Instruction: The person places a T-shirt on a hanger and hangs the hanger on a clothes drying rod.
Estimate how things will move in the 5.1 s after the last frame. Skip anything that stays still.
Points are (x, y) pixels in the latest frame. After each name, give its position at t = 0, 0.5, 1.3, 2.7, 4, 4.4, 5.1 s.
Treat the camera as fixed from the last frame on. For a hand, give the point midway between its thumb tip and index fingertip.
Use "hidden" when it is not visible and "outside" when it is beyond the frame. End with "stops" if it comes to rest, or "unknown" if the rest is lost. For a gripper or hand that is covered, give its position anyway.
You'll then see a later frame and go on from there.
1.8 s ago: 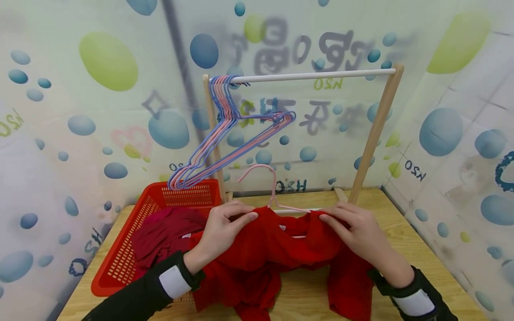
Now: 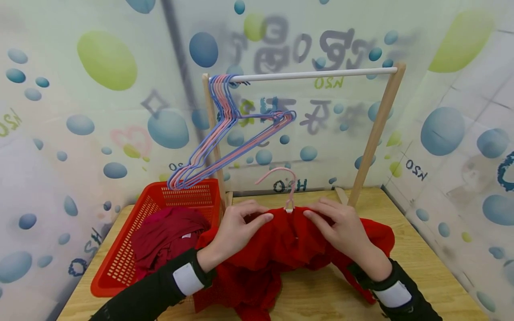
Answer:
bright red T-shirt: (283, 252) (284, 253) (285, 252) (297, 250) (286, 258) (287, 257) (291, 254)
pink hanger: (291, 202) (305, 199) (324, 197) (338, 185) (296, 199) (290, 195) (284, 188)
left hand: (280, 215) (277, 212) (218, 230) (237, 237) (253, 216) (249, 215) (245, 214)
right hand: (311, 214) (323, 211) (342, 210) (354, 196) (325, 212) (343, 217) (386, 216)

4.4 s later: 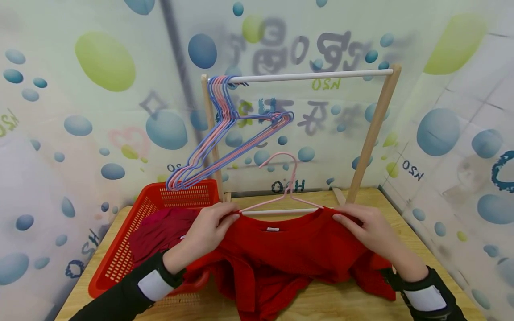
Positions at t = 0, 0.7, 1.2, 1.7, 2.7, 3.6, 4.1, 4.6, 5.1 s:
bright red T-shirt: (285, 257) (290, 253) (291, 253) (291, 254) (297, 251) (305, 246) (322, 239) (337, 228) (354, 213)
pink hanger: (288, 195) (282, 188) (283, 187) (291, 191) (327, 187) (349, 178) (363, 163) (384, 141) (404, 112)
left hand: (248, 215) (243, 214) (245, 212) (251, 215) (232, 215) (231, 222) (223, 227) (214, 224) (213, 227)
right hand: (341, 217) (383, 216) (402, 220) (384, 209) (375, 209) (393, 212) (413, 202) (432, 184) (448, 153)

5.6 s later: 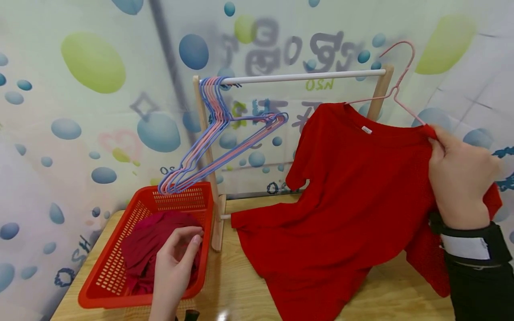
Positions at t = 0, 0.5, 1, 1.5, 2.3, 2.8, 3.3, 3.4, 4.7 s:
bright red T-shirt: (353, 207) (347, 212) (344, 215) (344, 217) (349, 214) stops
pink hanger: (393, 96) (370, 106) (360, 115) stops
blue hanger: hidden hidden hidden hidden hidden hidden (230, 136) (231, 136) (255, 132)
left hand: (206, 232) (205, 231) (205, 230) (201, 230) (188, 227) stops
right hand: (443, 129) (418, 134) (409, 141) (406, 143) (286, 155) (217, 158) (203, 158) (204, 158) (236, 136)

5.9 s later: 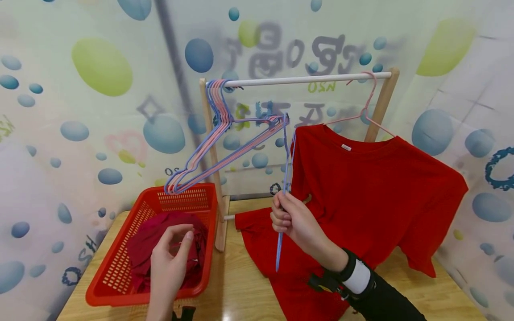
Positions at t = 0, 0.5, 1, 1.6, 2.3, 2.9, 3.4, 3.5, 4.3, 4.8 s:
blue hanger: (286, 185) (298, 201) (309, 202) (319, 198) (320, 199) (323, 205) (323, 207) (324, 207) (333, 207) (339, 205)
maroon T-shirt: (149, 243) (149, 243) (149, 243) (149, 243) (149, 243) (149, 243) (149, 243) (149, 243) (176, 245) (203, 213)
left hand: (198, 227) (199, 227) (196, 227) (188, 227) (158, 230) (162, 231) (176, 245) (176, 246) (173, 235) (189, 212)
right hand: (284, 199) (303, 220) (319, 226) (337, 222) (350, 221) (358, 228) (357, 230) (357, 230) (367, 233) (372, 231)

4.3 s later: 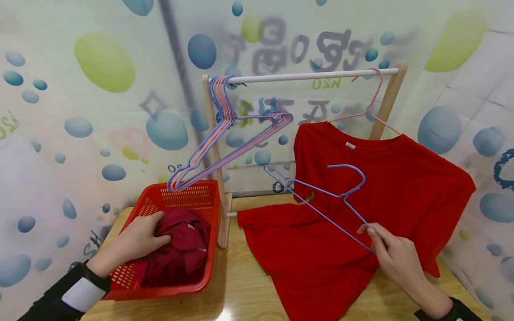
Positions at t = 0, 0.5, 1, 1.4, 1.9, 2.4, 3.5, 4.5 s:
blue hanger: (337, 206) (342, 204) (350, 204) (349, 206) (347, 207) (346, 208) (346, 214) (348, 226)
maroon T-shirt: (178, 242) (206, 212) (258, 231) (267, 253) (267, 260) (262, 270) (261, 266) (248, 260)
left hand: (175, 231) (192, 209) (250, 218) (262, 236) (260, 255) (252, 243) (248, 214) (237, 191)
right hand: (371, 232) (376, 231) (383, 233) (382, 234) (379, 235) (379, 237) (381, 241) (384, 247)

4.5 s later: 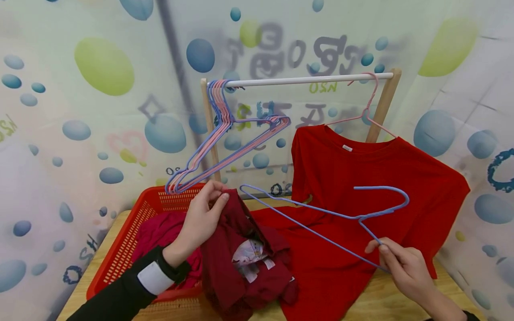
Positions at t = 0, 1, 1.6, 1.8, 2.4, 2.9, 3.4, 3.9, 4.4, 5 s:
blue hanger: (345, 227) (340, 235) (337, 236) (334, 236) (325, 235) (321, 234) (320, 233) (316, 234) (310, 233) (304, 232)
maroon T-shirt: (245, 260) (244, 263) (245, 266) (246, 266) (248, 270) stops
left hand: (235, 193) (236, 200) (243, 210) (244, 214) (249, 221) (253, 226) (258, 227) (261, 229) (264, 229) (267, 228)
right hand: (381, 248) (379, 254) (376, 254) (374, 253) (368, 251) (363, 248) (362, 246) (358, 248) (352, 246) (345, 245)

